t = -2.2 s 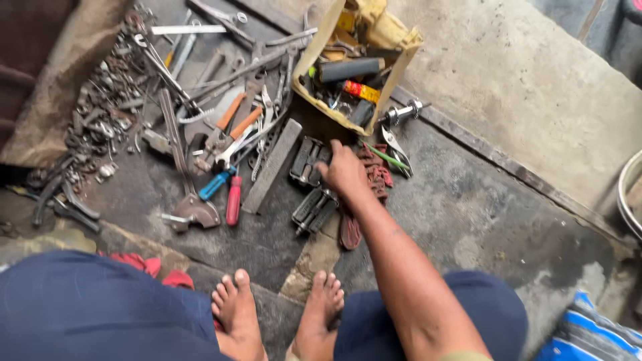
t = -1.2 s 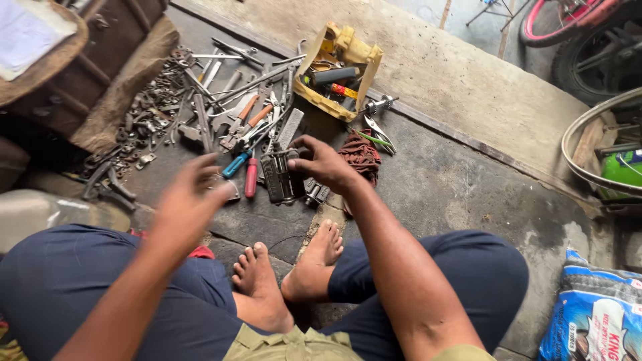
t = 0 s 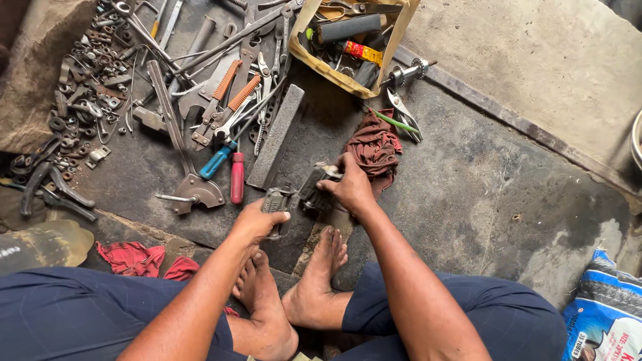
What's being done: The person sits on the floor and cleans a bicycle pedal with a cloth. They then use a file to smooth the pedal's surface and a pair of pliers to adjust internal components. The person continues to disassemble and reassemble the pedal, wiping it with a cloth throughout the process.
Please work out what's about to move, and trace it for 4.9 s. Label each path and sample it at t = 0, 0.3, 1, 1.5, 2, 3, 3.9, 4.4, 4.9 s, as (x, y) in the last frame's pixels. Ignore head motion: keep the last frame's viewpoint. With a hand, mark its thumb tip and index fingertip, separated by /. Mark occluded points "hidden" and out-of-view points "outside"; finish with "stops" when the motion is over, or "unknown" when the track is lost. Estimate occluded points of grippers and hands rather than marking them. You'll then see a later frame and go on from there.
black metal bicycle pedal: (277, 208) (277, 205) (276, 215) (275, 222) (272, 233) stops
black metal bicycle pedal: (318, 186) (318, 187) (328, 191) (326, 187) (336, 178) (333, 189) (341, 188) (273, 172) (270, 162)
left hand: (286, 217)/(283, 205) (282, 219)/(277, 202) (281, 216)/(276, 209) (286, 198)/(274, 194) (299, 193)/(301, 211) (299, 192)/(291, 216) (347, 245)/(321, 190) (293, 187)/(271, 148) (284, 188)/(260, 140)
right hand: (317, 186)/(338, 167) (319, 194)/(328, 178) (345, 170)/(334, 170) (351, 169)/(340, 165) (364, 204)/(368, 180) (377, 207)/(352, 203) (370, 196)/(344, 196) (388, 132)/(392, 116) (400, 150)/(408, 137)

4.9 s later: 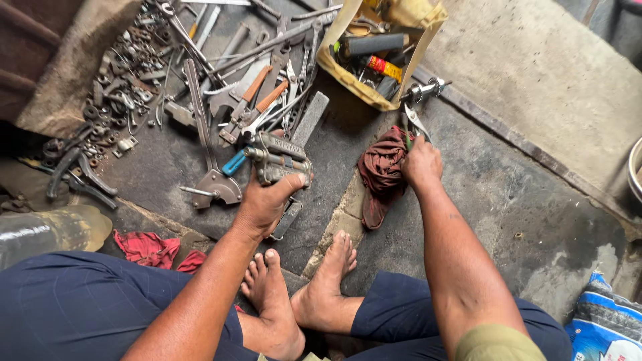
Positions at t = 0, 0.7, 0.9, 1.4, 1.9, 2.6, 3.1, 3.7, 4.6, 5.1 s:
black metal bicycle pedal: (281, 160) (321, 198) (318, 198) (324, 194) (316, 186) (301, 176) (306, 185) (319, 190) (322, 192) (323, 194)
green toothbrush: (407, 138) (365, 232) (361, 251) (365, 247) (368, 273) (378, 250) (378, 297) (383, 265) (369, 259) (369, 249)
left hand: (303, 181)/(282, 134) (337, 220)/(324, 163) (332, 220)/(323, 166) (331, 219)/(324, 170) (337, 214)/(323, 163) (316, 198)/(305, 150) (317, 206)/(308, 154) (324, 216)/(327, 159) (329, 220)/(324, 163) (335, 223)/(331, 166)
right hand: (409, 157)/(417, 145) (361, 243)/(358, 207) (356, 247)/(350, 214) (357, 239)/(354, 212) (357, 252)/(353, 224) (367, 255)/(366, 222) (364, 270)/(360, 242) (374, 258)/(368, 226) (360, 255)/(356, 226) (359, 242)/(359, 213)

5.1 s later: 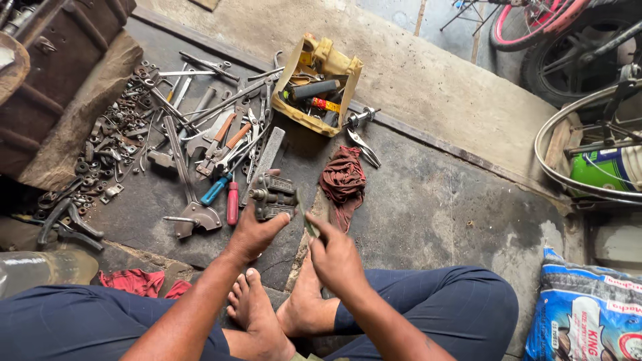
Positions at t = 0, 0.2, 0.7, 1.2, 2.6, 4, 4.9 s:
black metal bicycle pedal: (275, 198) (279, 198) (252, 180) (299, 192) (256, 196) (250, 200) (279, 225)
green toothbrush: (306, 219) (306, 210) (321, 210) (336, 209) (290, 228) (289, 236) (289, 219)
left hand: (289, 220)/(278, 175) (288, 219)/(277, 174) (269, 196)/(260, 168) (293, 208)/(289, 192) (271, 206)/(255, 171) (231, 174)/(251, 168) (253, 177)/(282, 205)
right hand: (313, 234)/(309, 210) (314, 235)/(310, 210) (323, 251)/(313, 229) (319, 210)/(324, 196) (295, 244)/(289, 218) (296, 254)/(289, 230) (297, 237)/(291, 216)

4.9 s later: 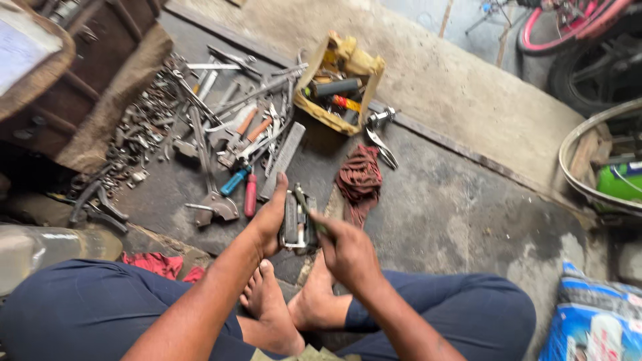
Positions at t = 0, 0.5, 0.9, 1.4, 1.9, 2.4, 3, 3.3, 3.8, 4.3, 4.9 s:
black metal bicycle pedal: (299, 220) (301, 216) (295, 221) (290, 204) (300, 212) (295, 219) (282, 208) (293, 209) (295, 214) (287, 226) (285, 218)
green toothbrush: (312, 214) (311, 206) (315, 235) (315, 224) (316, 212) (339, 221) (354, 211) (344, 223) stops
left hand: (277, 172)/(303, 201) (284, 176)/(293, 198) (293, 180)/(295, 190) (277, 173)/(299, 188) (282, 179)/(305, 202) (284, 187)/(310, 205) (271, 177)/(296, 199) (306, 224)/(287, 201) (294, 237)/(285, 191) (290, 242)/(285, 201) (287, 236)/(278, 197)
right hand: (318, 232)/(313, 211) (326, 237)/(318, 217) (324, 252)/(315, 231) (341, 257)/(324, 238) (326, 234)/(320, 213) (352, 237)/(344, 223) (365, 223)/(357, 209) (310, 274)/(296, 268) (232, 336)/(214, 332) (257, 315)/(244, 306) (332, 206)/(318, 212)

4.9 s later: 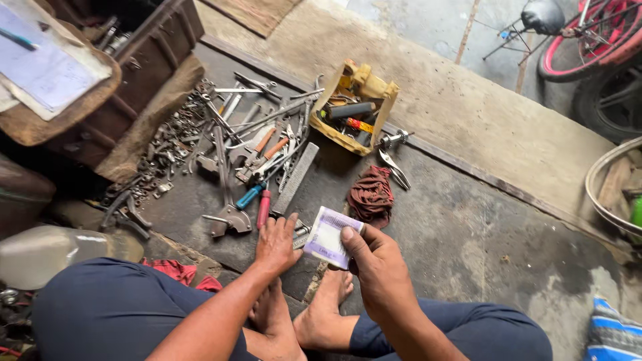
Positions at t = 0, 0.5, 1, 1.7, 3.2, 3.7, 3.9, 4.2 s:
black metal bicycle pedal: (281, 260) (281, 260) (281, 260) (287, 240) (294, 192) (290, 184) (291, 190) (296, 202)
black metal bicycle pedal: (299, 233) (300, 228) (314, 207) (334, 195) stops
steel slip-joint pliers: (394, 169) (394, 169) (394, 169) (394, 169) (387, 161) (388, 174) (358, 202) (349, 261)
left hand: (300, 251)/(292, 212) (302, 245)/(288, 208) (308, 216)/(281, 191) (294, 251)/(284, 241) (294, 196)/(311, 194) (296, 193)/(310, 189) (299, 196)/(314, 193) (309, 206)/(324, 203)
right hand: (341, 225)/(328, 229) (276, 272)/(250, 268) (272, 287)/(251, 284) (323, 257)/(318, 241) (395, 175)/(398, 166) (383, 191)/(382, 191) (362, 222)/(358, 222) (355, 275)/(343, 262)

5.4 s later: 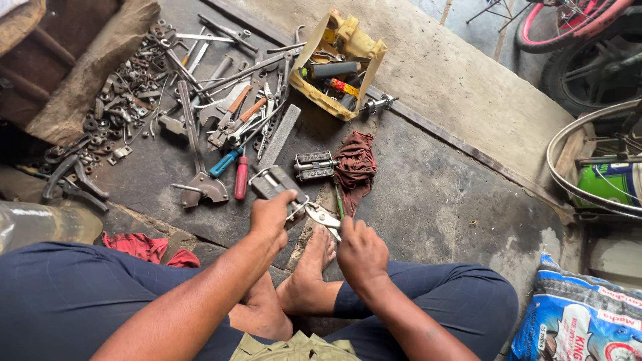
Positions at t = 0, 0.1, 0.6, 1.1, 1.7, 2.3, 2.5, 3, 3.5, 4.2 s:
black metal bicycle pedal: (278, 191) (275, 190) (292, 177) (296, 176) (279, 164) (298, 171) (302, 176) (297, 173) (281, 178) (325, 197)
steel slip-joint pliers: (324, 218) (322, 215) (333, 242) (333, 237) (311, 248) (311, 244) (312, 250) (314, 231) (335, 224) (362, 189)
left hand: (294, 191)/(294, 191) (290, 188)/(288, 189) (301, 180)/(322, 182) (305, 185)/(320, 182) (289, 164)/(299, 161) (305, 174)/(326, 176) (309, 181)/(330, 179) (308, 181)/(309, 175) (287, 173)/(291, 175) (321, 193)/(323, 184)
right hand: (346, 235)/(347, 229) (344, 235)/(345, 216) (341, 255)/(312, 242) (343, 247)/(324, 258) (317, 264)/(303, 246) (323, 257)/(302, 245) (323, 260)/(302, 251) (310, 251)/(312, 233) (329, 242)/(327, 235) (350, 206)/(347, 210)

